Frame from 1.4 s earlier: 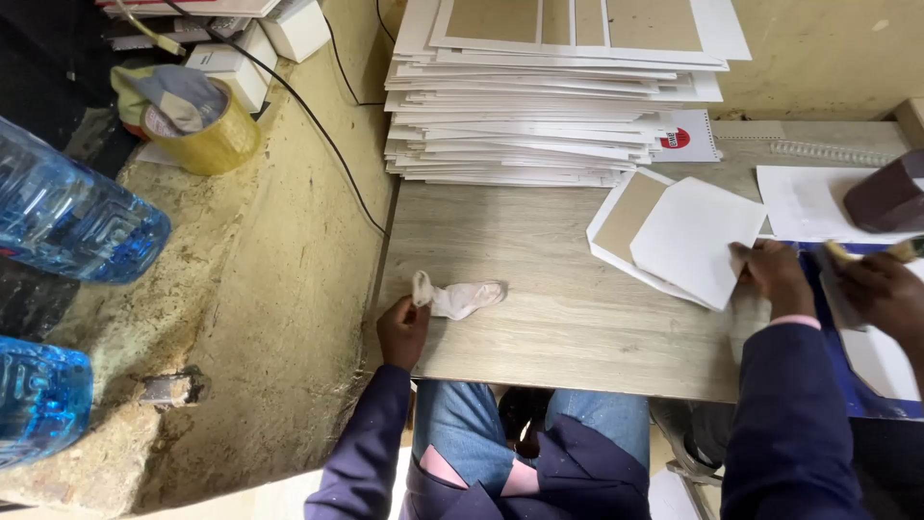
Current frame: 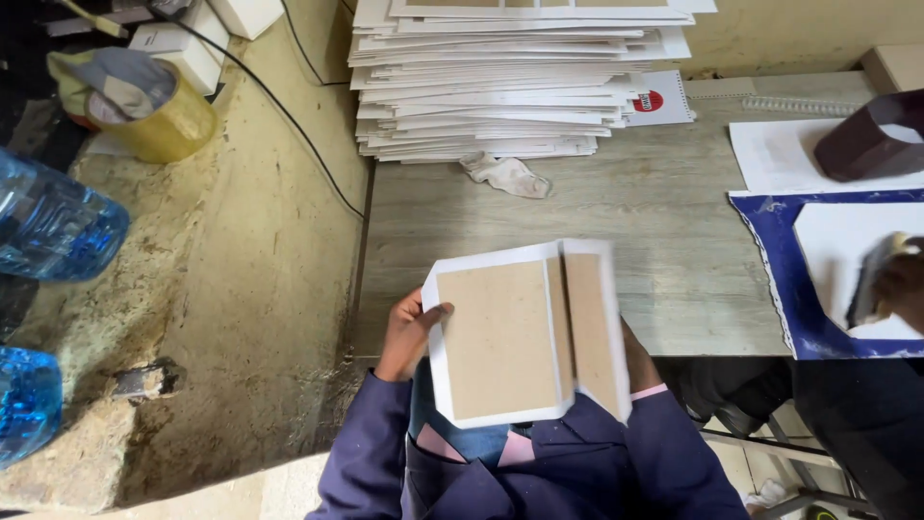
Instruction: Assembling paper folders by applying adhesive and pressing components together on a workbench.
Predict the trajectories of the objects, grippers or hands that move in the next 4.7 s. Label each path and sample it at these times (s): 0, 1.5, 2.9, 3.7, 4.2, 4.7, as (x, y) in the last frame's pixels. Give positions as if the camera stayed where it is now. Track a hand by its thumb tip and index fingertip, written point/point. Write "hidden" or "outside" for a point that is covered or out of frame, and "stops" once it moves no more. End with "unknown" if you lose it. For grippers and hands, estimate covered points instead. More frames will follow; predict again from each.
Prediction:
crumpled white cloth: (507, 175) (507, 175) (507, 175) (507, 175) (501, 169) (573, 227)
white paper folder cover with cardboard panels: (527, 335) (519, 299) stops
left hand: (455, 307)/(452, 293) (511, 262)/(510, 242) (491, 255)/(494, 230) (462, 261)/(471, 246) (447, 258)/(447, 244) (442, 257)/(445, 247)
right hand: (589, 282)/(570, 268) (520, 263)/(533, 236) (519, 262)/(540, 250) (545, 258)/(590, 233) (530, 193)/(522, 176) (599, 249)/(603, 245)

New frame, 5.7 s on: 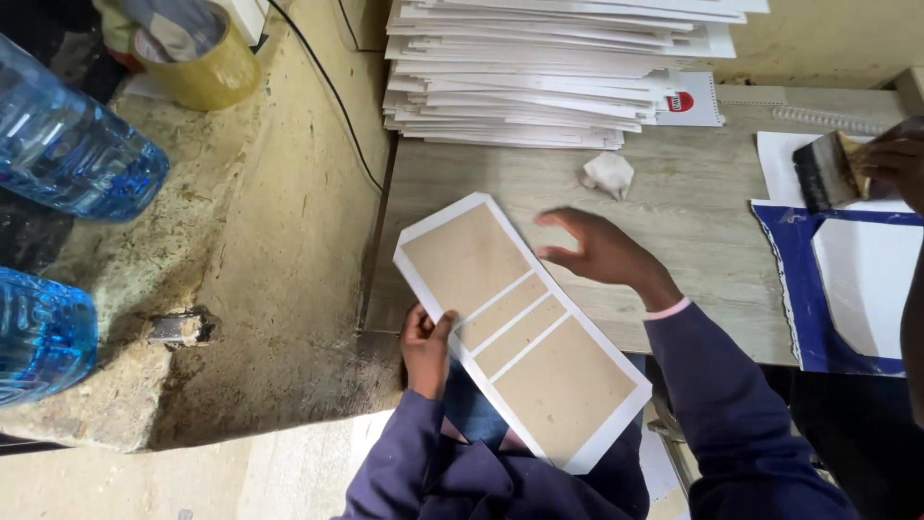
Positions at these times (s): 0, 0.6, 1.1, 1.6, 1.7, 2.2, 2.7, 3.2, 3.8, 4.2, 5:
crumpled white cloth: (608, 175) (608, 175) (608, 175) (608, 175) (608, 175) (608, 175) (608, 175) (608, 175) (608, 175) (601, 177) (604, 223)
white paper folder cover with cardboard panels: (515, 329) (578, 281) (540, 278) (528, 282) stops
left hand: (452, 313)/(435, 301) (507, 352)/(494, 312) (452, 219)/(448, 216) (523, 241)/(511, 214) (523, 244)/(523, 229) (523, 247)/(523, 222) (508, 238)/(500, 212) (489, 243)/(490, 234) (475, 238)/(472, 225) (471, 233)/(471, 221) (468, 235)/(466, 222)
right hand: (540, 254)/(537, 221) (606, 183)/(599, 173) (640, 236)/(636, 226) (532, 254)/(554, 224) (531, 254)/(549, 223) (531, 251)/(536, 241) (532, 249)/(561, 238) (541, 254)/(582, 226) (539, 261)/(520, 232) (618, 190)/(608, 174) (602, 234)/(599, 229)

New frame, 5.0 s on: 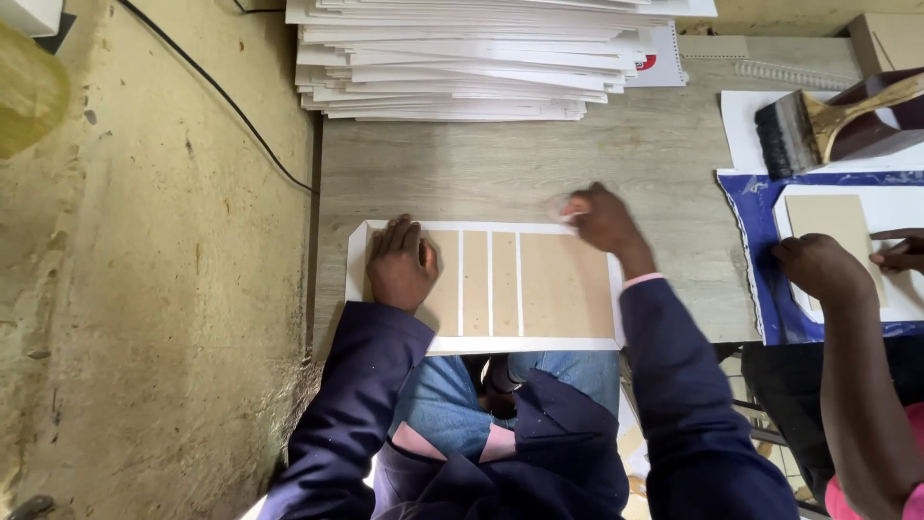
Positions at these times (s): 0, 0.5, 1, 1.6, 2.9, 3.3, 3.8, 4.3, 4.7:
crumpled white cloth: (572, 211) (383, 211) (490, 141) (510, 144) stops
white paper folder cover with cardboard panels: (489, 285) (488, 286) (487, 289) (473, 318) (496, 325) (496, 329) (500, 336) (497, 334) (491, 330)
left hand: (423, 241)/(418, 226) (433, 255)/(426, 250) (447, 370)/(441, 415) (399, 268)/(381, 243) (413, 199)/(416, 190) (415, 204)/(415, 197) (418, 225)/(419, 210) (423, 221)/(422, 217) (419, 202)/(420, 196)
right hand: (569, 219)/(564, 214) (384, 222)/(385, 212) (473, 183)/(488, 133) (528, 237)/(512, 220) (552, 190)/(553, 187) (559, 195)/(554, 197) (562, 199)/(556, 201) (562, 205)/(556, 208) (540, 202)/(533, 192)

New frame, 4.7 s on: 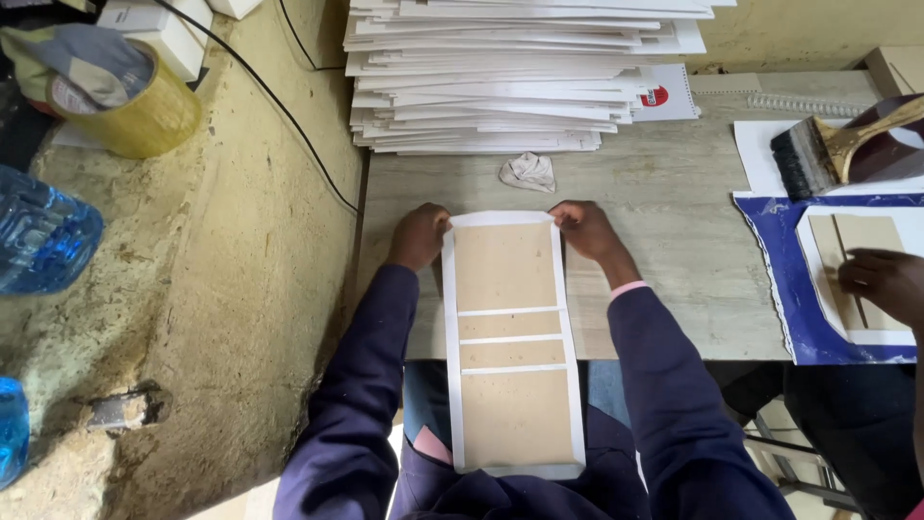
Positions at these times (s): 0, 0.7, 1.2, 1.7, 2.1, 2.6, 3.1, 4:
crumpled white cloth: (528, 172) (528, 172) (528, 172) (464, 218) (567, 169) stops
white paper folder cover with cardboard panels: (510, 339) (518, 340) (513, 336) (515, 335) (514, 340) (518, 328) (534, 320) (530, 341)
left hand: (447, 223)/(449, 218) (475, 260)/(467, 223) (471, 255)/(470, 231) (470, 256)/(477, 241) (466, 260)/(471, 248) (424, 265)/(417, 240) (418, 241)/(445, 228) (466, 237)/(469, 233)
right hand: (556, 223)/(550, 214) (482, 255)/(487, 244) (487, 252)/(519, 235) (483, 232)/(473, 226) (567, 209)/(558, 198) (469, 403)/(480, 403) (606, 221)/(608, 210) (590, 219)/(590, 223)

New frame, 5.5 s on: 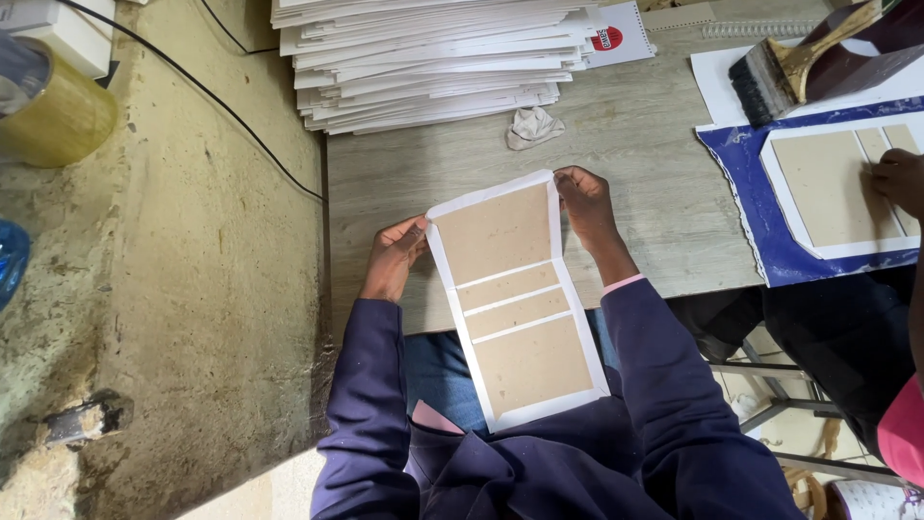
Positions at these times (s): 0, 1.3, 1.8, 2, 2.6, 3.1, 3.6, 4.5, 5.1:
crumpled white cloth: (534, 129) (534, 129) (534, 129) (534, 129) (464, 164) (450, 189) (451, 188) (492, 184) (545, 182)
white paper folder cover with cardboard panels: (514, 299) (483, 296) (485, 292) (479, 299) stops
left hand: (424, 223)/(432, 211) (443, 208)/(437, 191) (434, 216)/(438, 197) (437, 215)/(437, 186) (438, 214)/(441, 196) (435, 219)/(440, 204) (432, 219)/(437, 204) (428, 221)/(433, 209) (416, 343)/(419, 345)
right hand: (558, 179)/(549, 182) (448, 221)/(450, 209) (446, 211)/(487, 180) (455, 216)/(492, 189) (453, 174)/(450, 152) (453, 206)/(456, 199) (454, 204)/(457, 199) (491, 200)/(498, 191) (542, 199)/(552, 194)

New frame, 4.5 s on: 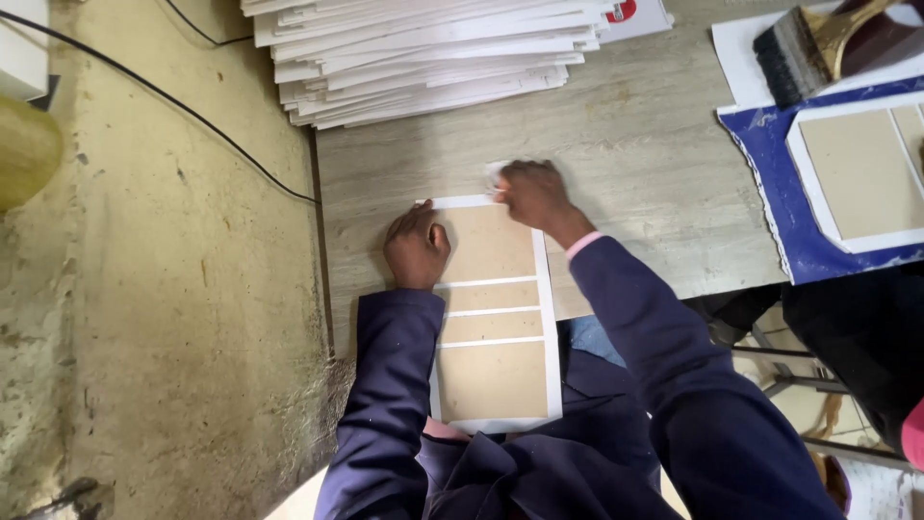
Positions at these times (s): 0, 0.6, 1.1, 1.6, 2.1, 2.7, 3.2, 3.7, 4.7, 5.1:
crumpled white cloth: (498, 179) (557, 177) (558, 180) (540, 198) (522, 217) (497, 239) (446, 220) (410, 198) (550, 166) (402, 331)
white paper folder cover with cardboard panels: (489, 311) (488, 312) (473, 298) (487, 222) (476, 228) (475, 229) (474, 233) (479, 232) stops
left hand: (432, 225)/(437, 212) (425, 356)/(427, 356) (430, 294)/(415, 257) (490, 277)/(529, 251) (459, 237)/(429, 212) (442, 234)/(430, 213) (424, 235)/(410, 213) (424, 236)/(405, 211) (404, 251)/(406, 228) (381, 251)/(380, 230)
right hand: (497, 197)/(505, 187) (553, 194)/(564, 189) (553, 197)/(565, 192) (582, 196)/(591, 185) (523, 235)/(522, 238) (507, 265)/(502, 264) (459, 234)/(448, 232) (413, 211)/(416, 201) (546, 168)/(561, 165) (398, 316)/(400, 309)

